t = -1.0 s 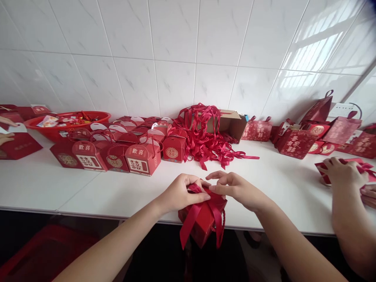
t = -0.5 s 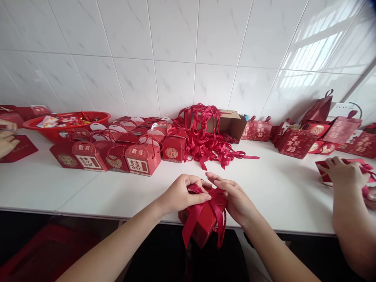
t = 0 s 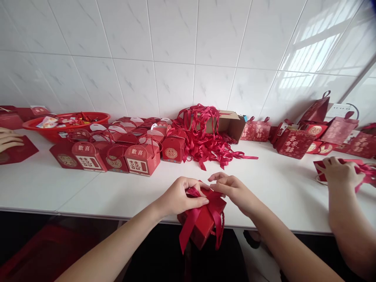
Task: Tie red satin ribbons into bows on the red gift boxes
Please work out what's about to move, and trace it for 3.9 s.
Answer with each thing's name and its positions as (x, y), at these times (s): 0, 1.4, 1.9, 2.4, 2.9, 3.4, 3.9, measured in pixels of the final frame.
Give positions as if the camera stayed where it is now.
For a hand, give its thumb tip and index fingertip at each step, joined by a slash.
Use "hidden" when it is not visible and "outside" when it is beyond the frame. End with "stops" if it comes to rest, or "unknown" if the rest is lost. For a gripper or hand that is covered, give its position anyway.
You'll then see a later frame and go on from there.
red gift box with ribbon bow and cord handles: (203, 218) (215, 198) (253, 153) stops
small red gift box with rounded flaps: hidden (133, 177) (133, 177) (123, 176) (159, 185) (182, 182) (182, 182)
right hand: (211, 185)/(222, 198) (221, 214)/(255, 193) (245, 204)/(254, 196) (245, 204)/(254, 196) (246, 205)/(255, 197) (244, 206)/(253, 194) (241, 204)/(250, 192)

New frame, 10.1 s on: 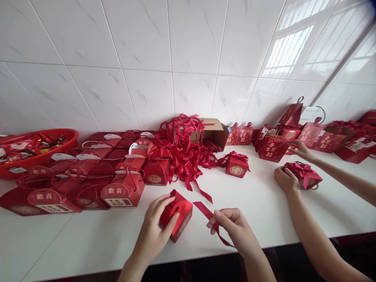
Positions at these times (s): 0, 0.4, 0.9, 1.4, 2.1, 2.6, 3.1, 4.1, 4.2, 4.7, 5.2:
small red gift box with rounded flaps: (177, 215) (181, 216) (181, 216) (180, 218) (176, 222) (178, 223) (182, 220) (185, 225) (184, 223) (186, 221) (189, 219)
red satin ribbon: (214, 222) (202, 238) (195, 240) (196, 238) (184, 241) (183, 236) (192, 239) (206, 245) (184, 205) (185, 207) (189, 208)
left hand: (174, 213)/(173, 197) (168, 213)/(178, 204) (172, 214)/(180, 209) (172, 211)/(181, 210) (172, 203)/(177, 202) (174, 223)/(174, 204) (163, 214)/(166, 216) (164, 212)/(163, 219) (151, 218)/(150, 225) (147, 220)/(147, 217) (171, 219)/(166, 227)
right hand: (213, 212)/(207, 226) (203, 223)/(196, 240) (195, 222)/(187, 238) (196, 224)/(191, 243) (179, 205)/(177, 208) (178, 203)/(177, 210) unknown

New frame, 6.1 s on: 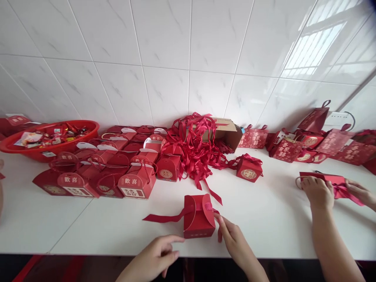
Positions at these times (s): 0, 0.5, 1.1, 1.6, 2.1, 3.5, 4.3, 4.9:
red satin ribbon: (197, 208) (198, 201) (198, 207) (200, 207) (199, 208) (215, 204) (202, 193) (201, 203)
left hand: (180, 254)/(183, 243) (178, 218)/(180, 213) (171, 221)/(166, 202) (159, 224)/(162, 208) (150, 221)/(151, 213) (187, 170)/(193, 173) (195, 184)/(197, 167) (153, 195)/(154, 183)
right hand: (220, 219)/(211, 221) (214, 211)/(209, 207) (229, 204)/(223, 197) (240, 204)/(237, 199) (244, 205)/(241, 201) (236, 170)/(231, 177) (216, 191)/(201, 193) (261, 198)/(255, 199)

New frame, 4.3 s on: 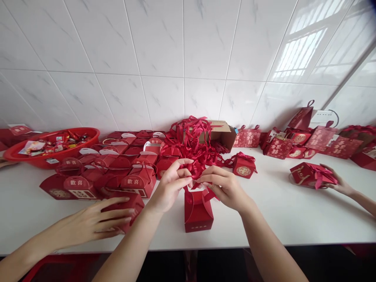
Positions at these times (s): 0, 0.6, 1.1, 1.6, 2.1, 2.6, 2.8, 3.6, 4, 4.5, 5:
small red gift box with rounded flaps: (198, 211) (198, 211) (198, 211) (199, 210) (198, 210) (200, 209) (200, 210) (201, 210) (202, 215) (202, 220) (202, 221)
red satin ribbon: (197, 184) (198, 196) (198, 200) (198, 201) (199, 202) (201, 201) (201, 201) (200, 202) (202, 201) (204, 210) (202, 208)
left hand: (191, 177)/(193, 163) (155, 192)/(155, 181) (187, 202)/(184, 196) (192, 205)/(186, 198) (193, 204)/(186, 204) (184, 200)/(174, 210) (180, 198)/(180, 208) (195, 206)/(201, 202) (194, 209)/(203, 205) (198, 217)/(206, 215) (196, 220)/(201, 215)
right hand: (209, 182)/(196, 184) (252, 190)/(248, 192) (219, 194)/(217, 196) (202, 213)/(202, 190) (207, 204)/(207, 195) (215, 204)/(228, 212) (215, 211)/(218, 207) (203, 207)/(205, 211) (205, 210)/(206, 213) (209, 219)/(210, 219) (208, 219)/(207, 221)

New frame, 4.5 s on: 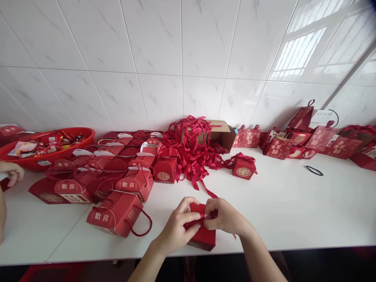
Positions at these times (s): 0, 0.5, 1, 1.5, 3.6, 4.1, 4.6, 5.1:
small red gift box with rounded flaps: (201, 228) (201, 229) (200, 227) (195, 220) (293, 167) stops
red satin ribbon: (203, 217) (201, 216) (202, 215) (194, 214) (295, 160) stops
red gift box with cord handles and gold lettering: (116, 214) (116, 214) (116, 214) (116, 214) hidden (157, 241) (175, 222) (189, 225)
red satin ribbon: (208, 190) (208, 190) (208, 190) (208, 190) (208, 190) (208, 190) (204, 195) (227, 201)
left hand: (196, 223)/(205, 220) (195, 226)/(199, 221) (197, 216)/(202, 220) (179, 209)/(182, 213) unknown
right hand: (208, 225)/(209, 225) (207, 224)/(206, 227) (205, 223)/(204, 227) (213, 214)/(213, 219) (248, 217)/(261, 212) (238, 208)/(239, 202) (210, 198)/(212, 199) (264, 201)/(248, 213)

